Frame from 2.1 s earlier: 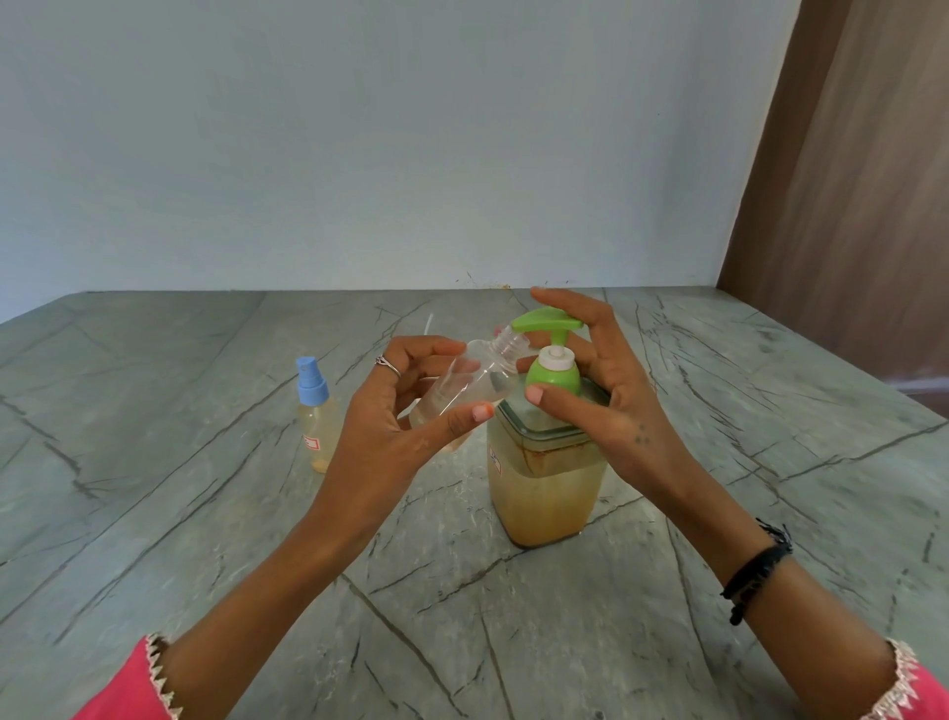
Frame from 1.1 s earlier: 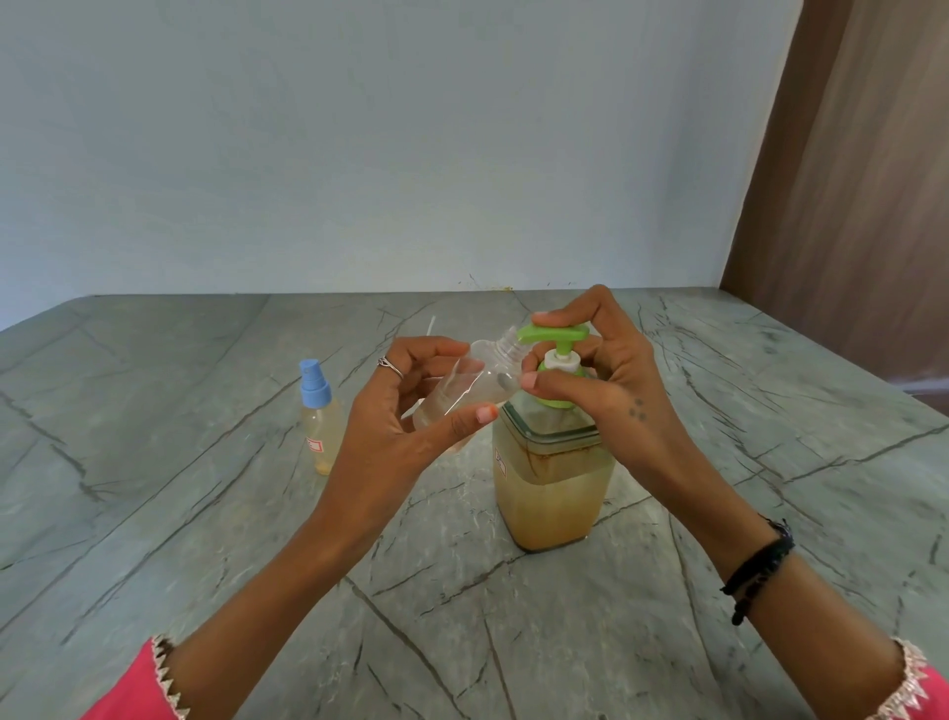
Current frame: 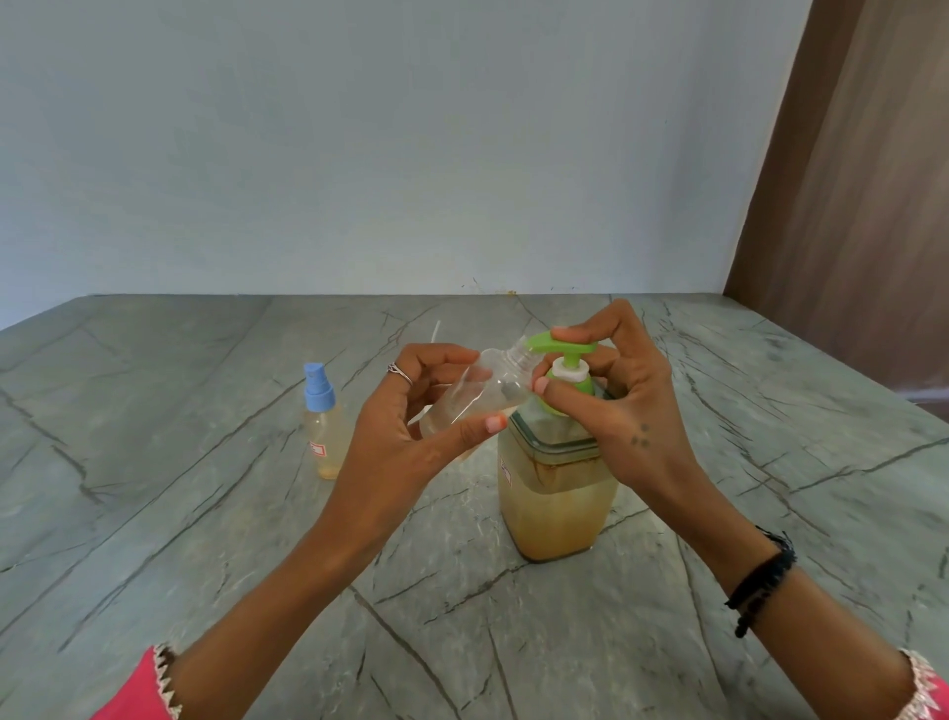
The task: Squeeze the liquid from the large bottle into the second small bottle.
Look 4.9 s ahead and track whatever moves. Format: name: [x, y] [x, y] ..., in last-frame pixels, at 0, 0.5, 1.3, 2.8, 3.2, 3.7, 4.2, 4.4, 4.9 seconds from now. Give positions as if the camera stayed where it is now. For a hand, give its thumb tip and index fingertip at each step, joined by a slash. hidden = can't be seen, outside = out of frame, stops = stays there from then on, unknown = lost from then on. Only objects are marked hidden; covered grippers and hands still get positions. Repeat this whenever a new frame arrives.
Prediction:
right hand: [532, 376]/[558, 347] [529, 379]/[553, 320] [532, 377]/[560, 353] [524, 385]/[551, 342] [523, 386]/[549, 321] [528, 385]/[553, 353] [556, 350]/[540, 315] [602, 282]/[516, 337] [545, 308]/[513, 322]

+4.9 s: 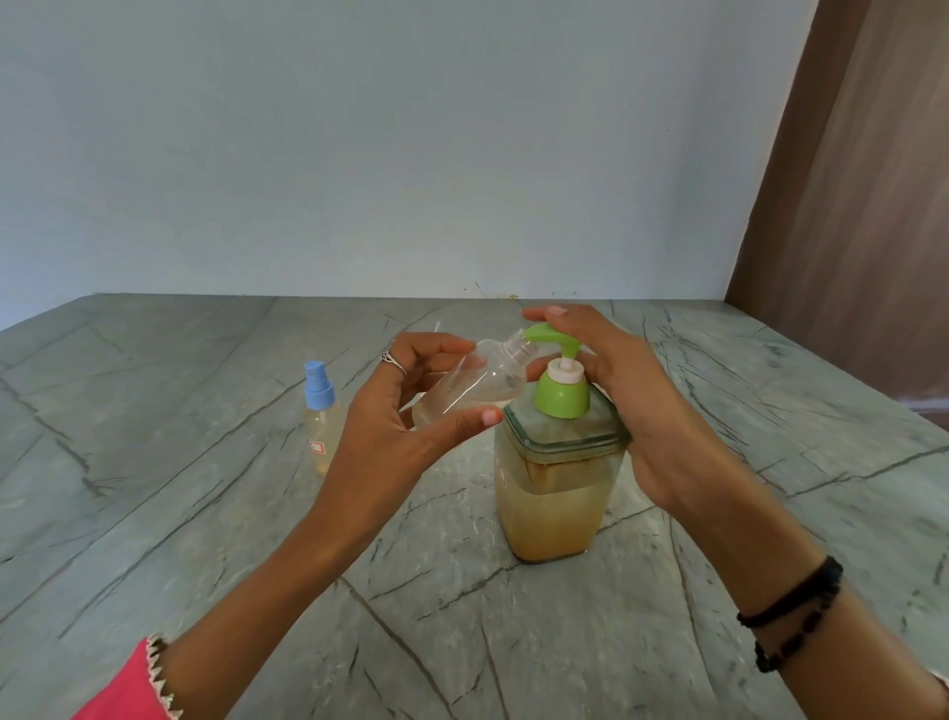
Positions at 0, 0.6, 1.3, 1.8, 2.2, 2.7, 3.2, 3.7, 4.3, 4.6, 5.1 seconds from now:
right hand: [543, 311]/[511, 324] [544, 330]/[507, 313] [530, 382]/[545, 322] [530, 376]/[542, 352] [535, 382]/[534, 347] [522, 392]/[559, 315] [531, 389]/[557, 347] [532, 390]/[535, 353] [530, 386]/[541, 348] [529, 392]/[539, 330] [528, 383]/[541, 346]

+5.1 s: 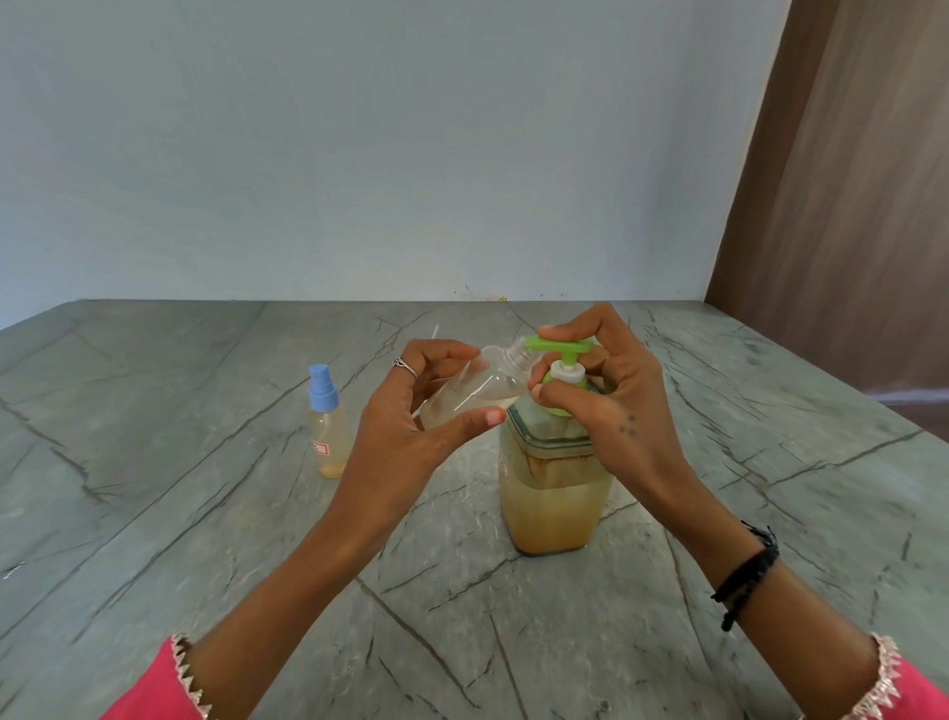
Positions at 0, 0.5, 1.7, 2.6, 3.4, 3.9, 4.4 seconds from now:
right hand: [531, 382]/[544, 346] [532, 387]/[542, 331] [539, 364]/[555, 332] [537, 362]/[542, 339] [542, 369]/[549, 334] stops

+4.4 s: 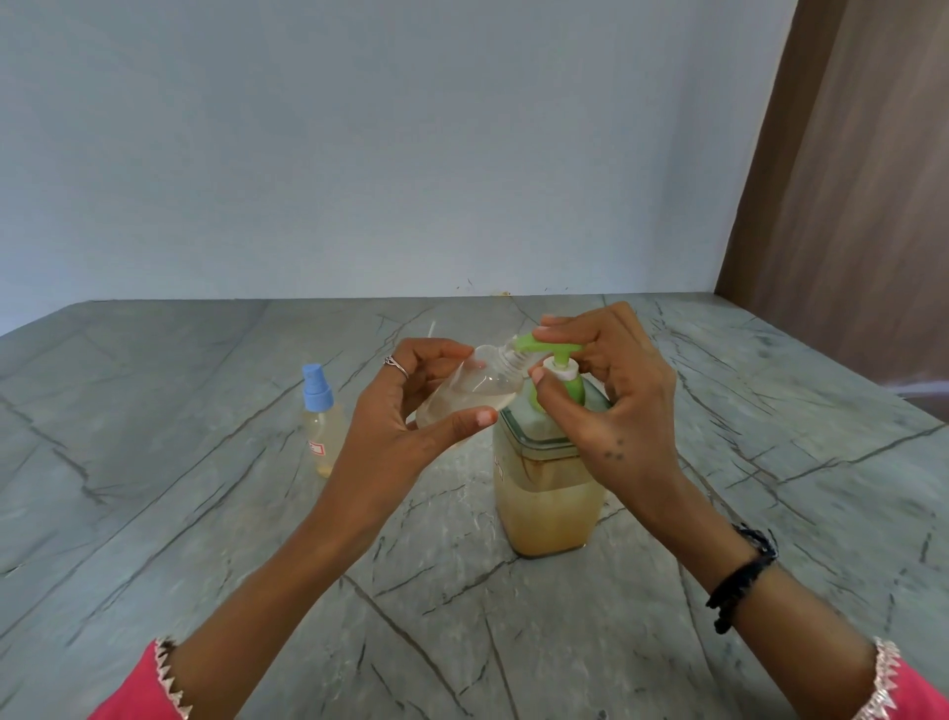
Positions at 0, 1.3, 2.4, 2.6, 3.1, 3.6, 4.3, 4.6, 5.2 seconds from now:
right hand: [537, 367]/[540, 333] [536, 363]/[538, 333] [557, 361]/[537, 330] [555, 364]/[538, 329] [555, 340]/[536, 345] [547, 375]/[534, 327] [538, 362]/[535, 336] [533, 387]/[535, 326] [532, 370]/[538, 344]

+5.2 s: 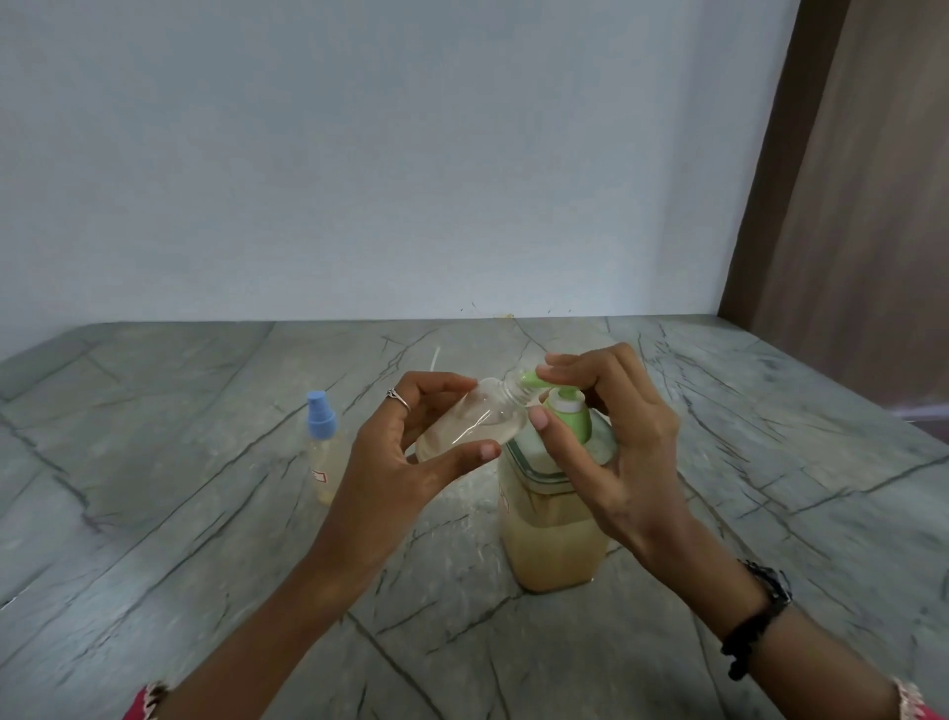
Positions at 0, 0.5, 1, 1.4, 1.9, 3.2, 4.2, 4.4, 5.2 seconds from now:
right hand: [537, 400]/[542, 374] [541, 407]/[540, 361] [541, 398]/[539, 370] [542, 399]/[541, 359] [547, 380]/[536, 376] [533, 408]/[541, 357] [537, 400]/[540, 361] [538, 383]/[539, 375] [540, 415]/[558, 334]

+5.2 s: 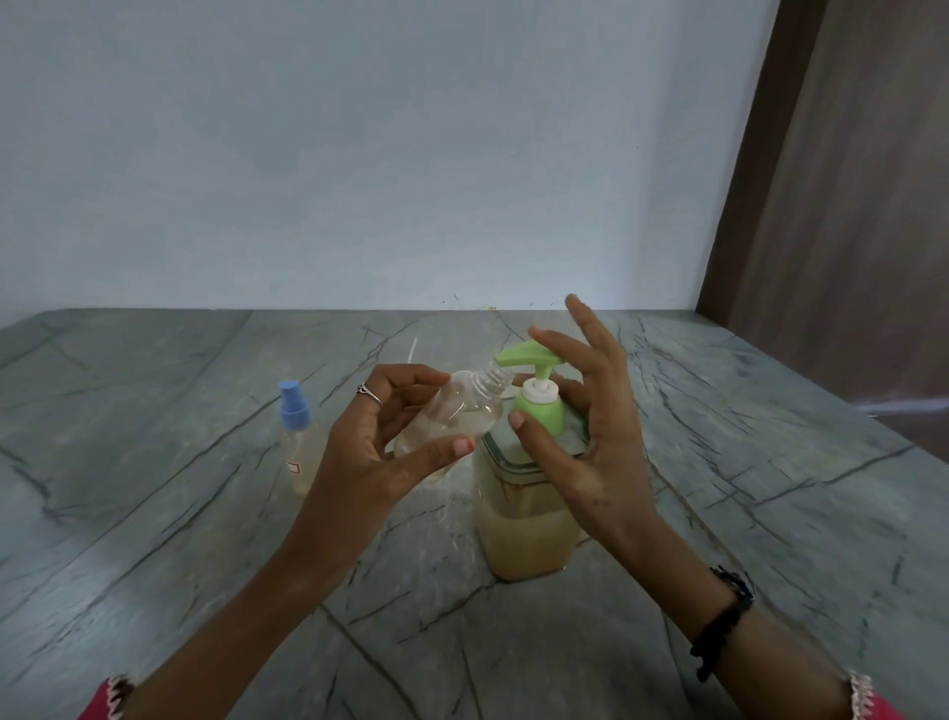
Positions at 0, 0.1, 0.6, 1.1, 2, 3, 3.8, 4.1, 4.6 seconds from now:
left hand: [473, 450]/[447, 382] [473, 450]/[447, 381] [491, 446]/[444, 375] [491, 442]/[448, 379] [477, 446]/[450, 379] [471, 448]/[445, 380] stops
right hand: [513, 405]/[531, 325] [492, 411]/[517, 329] [503, 408]/[515, 349] [501, 407]/[519, 363] [506, 403]/[515, 368] [523, 424]/[544, 314] [492, 490]/[530, 316] [483, 473]/[521, 348] [484, 483]/[517, 335]

